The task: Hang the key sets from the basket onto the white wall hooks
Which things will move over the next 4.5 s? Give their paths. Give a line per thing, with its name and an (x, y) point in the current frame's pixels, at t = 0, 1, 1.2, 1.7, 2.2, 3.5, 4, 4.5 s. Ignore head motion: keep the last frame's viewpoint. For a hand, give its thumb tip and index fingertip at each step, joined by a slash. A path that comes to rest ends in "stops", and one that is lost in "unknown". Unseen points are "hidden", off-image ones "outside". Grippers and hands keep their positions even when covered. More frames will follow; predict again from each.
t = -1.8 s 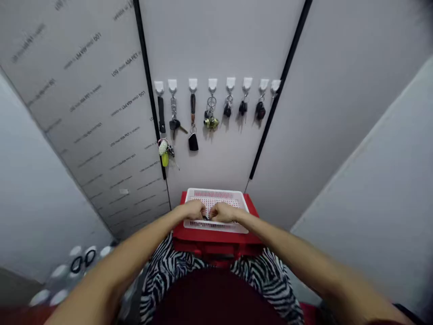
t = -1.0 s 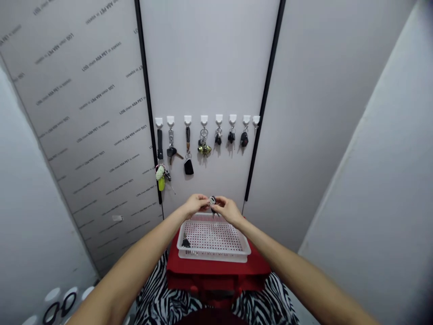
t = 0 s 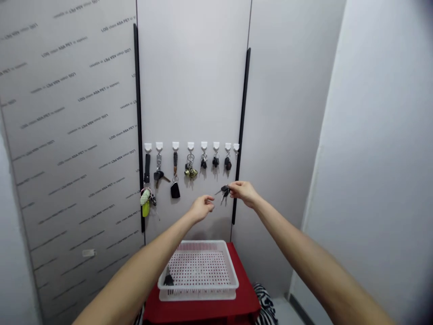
lanyard key set with neon yellow fob: (146, 198) (146, 198) (146, 198) (146, 198) (151, 171) (145, 169) (128, 151) (143, 161)
black keys with silver clip: (159, 173) (159, 173) (159, 173) (159, 173) (160, 172) (157, 147) (147, 141) (153, 143)
black car fob with leather strap: (175, 185) (175, 185) (175, 185) (175, 185) (169, 183) (178, 254) stops
bunch of brass keys: (191, 171) (191, 171) (191, 171) (191, 171) (191, 171) (188, 168) (190, 160) (191, 150)
black keys on a metal ring: (225, 191) (236, 160) stops
left hand: (214, 206)/(216, 200) (208, 185)/(210, 180) (198, 175)/(192, 160) (186, 172)/(173, 153) (161, 178)/(153, 176) (160, 140)/(159, 142) (143, 136)/(143, 136) (147, 134)/(146, 135)
right hand: (227, 186)/(229, 187) (238, 162)/(237, 161) (215, 172)/(219, 156) (190, 173)/(200, 151) (169, 172)/(172, 170) (189, 164)/(192, 163) (190, 153)/(190, 157) (192, 143)/(192, 147)

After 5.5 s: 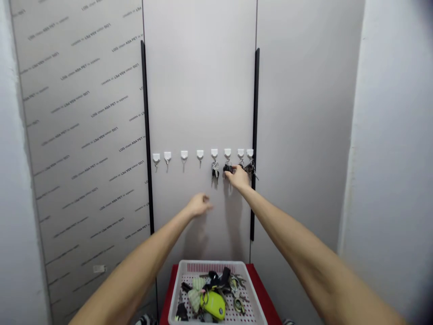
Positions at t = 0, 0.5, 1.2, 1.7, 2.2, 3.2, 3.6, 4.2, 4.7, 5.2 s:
lanyard key set with neon yellow fob: (208, 302) (208, 302) (208, 302) (208, 302) (208, 302) (208, 302) (208, 302) (208, 302) (208, 302) (198, 306)
small bunch of black keys: (215, 172) (215, 152) (221, 221) hidden hidden hidden hidden hidden hidden hidden
small bunch of black keys: (228, 170) (224, 154) (227, 261) hidden hidden hidden hidden hidden hidden hidden
bunch of large black keys: (240, 171) (240, 171) (240, 171) (241, 170) (247, 148) hidden hidden hidden hidden hidden
black keys on a metal ring: (251, 169) (251, 169) (251, 169) (251, 169) (250, 153) hidden hidden hidden hidden hidden
left hand: (212, 210)/(209, 203) (213, 154)/(214, 160) (217, 212)/(211, 218) (222, 251)/(224, 253) (210, 278)/(214, 278) (199, 294)/(201, 283) (196, 295)/(196, 285) (185, 190)/(190, 212) (185, 194)/(189, 219) (192, 307)/(190, 288)
right hand: (228, 171)/(232, 167) (227, 151)/(225, 153) (229, 250)/(226, 252) (238, 173)/(245, 167) (253, 154)/(248, 152) (233, 270)/(225, 263) (239, 277)/(234, 264) (216, 189)/(211, 210) (208, 191)/(204, 214) (197, 298)/(195, 290)

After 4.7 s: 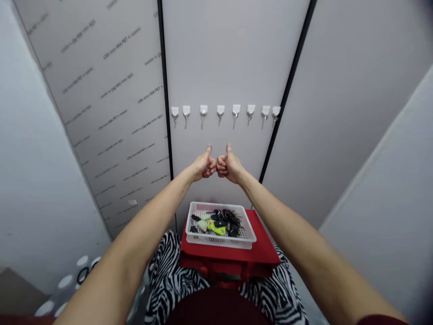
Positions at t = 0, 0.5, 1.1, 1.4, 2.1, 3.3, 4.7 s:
lanyard key set with neon yellow fob: (212, 226) (212, 229) (214, 200) (215, 189) (209, 179) (212, 213) (179, 163)
left hand: (209, 146)/(211, 167) (209, 228)/(207, 218) (209, 200)/(207, 194) (207, 191)/(203, 185) (203, 182)/(199, 176) (207, 186)/(208, 184) (176, 157)/(176, 153)
right hand: (230, 144)/(225, 164) (213, 224)/(210, 220) (224, 213)/(216, 203) (219, 206)/(213, 203) (210, 201)/(209, 192) (214, 195)/(213, 196) (173, 134)/(176, 137)

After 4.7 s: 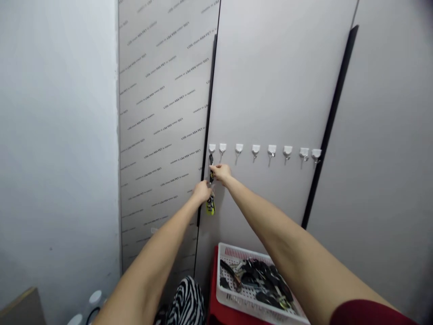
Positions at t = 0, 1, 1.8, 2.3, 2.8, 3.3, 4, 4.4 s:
black car fob with leather strap: hidden (248, 268) (249, 253) (256, 231) (238, 239) (227, 212) (225, 185) (224, 188)
left hand: (211, 189)/(210, 184) (247, 286)/(248, 267) (239, 241)/(244, 248) (256, 235)/(254, 232) (251, 226)/(253, 231) (234, 196)/(237, 202) (224, 176)/(227, 176) (226, 181)/(228, 178)
right hand: (210, 166)/(212, 169) (259, 290)/(260, 286) (255, 261)/(253, 263) (264, 239)/(259, 239) (252, 216)/(246, 222) (232, 182)/(232, 188) (223, 158)/(219, 163) (224, 163)/(221, 169)

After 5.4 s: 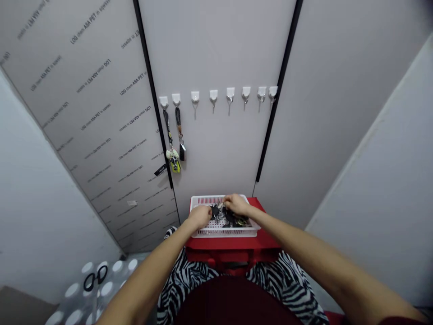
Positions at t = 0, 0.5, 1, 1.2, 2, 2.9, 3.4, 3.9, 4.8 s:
bunch of brass keys: (238, 220) (238, 220) (233, 213) (226, 204) (214, 198) (193, 123) (197, 134) stops
left hand: (211, 218)/(211, 217) (214, 219)/(220, 214) (209, 215)/(214, 217) (217, 208)/(220, 203) (214, 176)/(215, 178) (193, 126)/(189, 115) (202, 157)/(201, 149) (213, 220)/(214, 211) (211, 219)/(215, 216)
right hand: (227, 203)/(221, 204) (233, 208)/(227, 206) (231, 205)/(231, 206) (227, 194)/(227, 199) (218, 177)/(218, 180) (196, 101)/(196, 100) (207, 130)/(205, 129) (223, 213)/(217, 212) (237, 198)/(233, 197)

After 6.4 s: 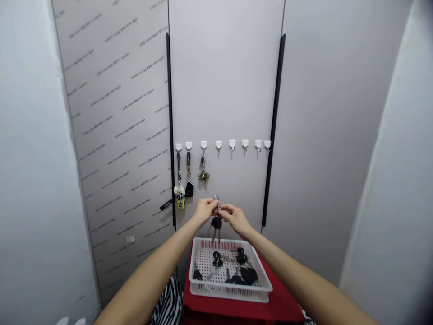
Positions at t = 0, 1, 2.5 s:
black keys with silver clip: (216, 218) (218, 172) (218, 172)
small bunch of black keys: (217, 260) (217, 260) (223, 233)
left hand: (219, 203)/(219, 209) (218, 200)/(218, 197) (225, 224)/(224, 220)
right hand: (219, 211)/(218, 210) (225, 178)/(223, 177) (223, 233)/(220, 235)

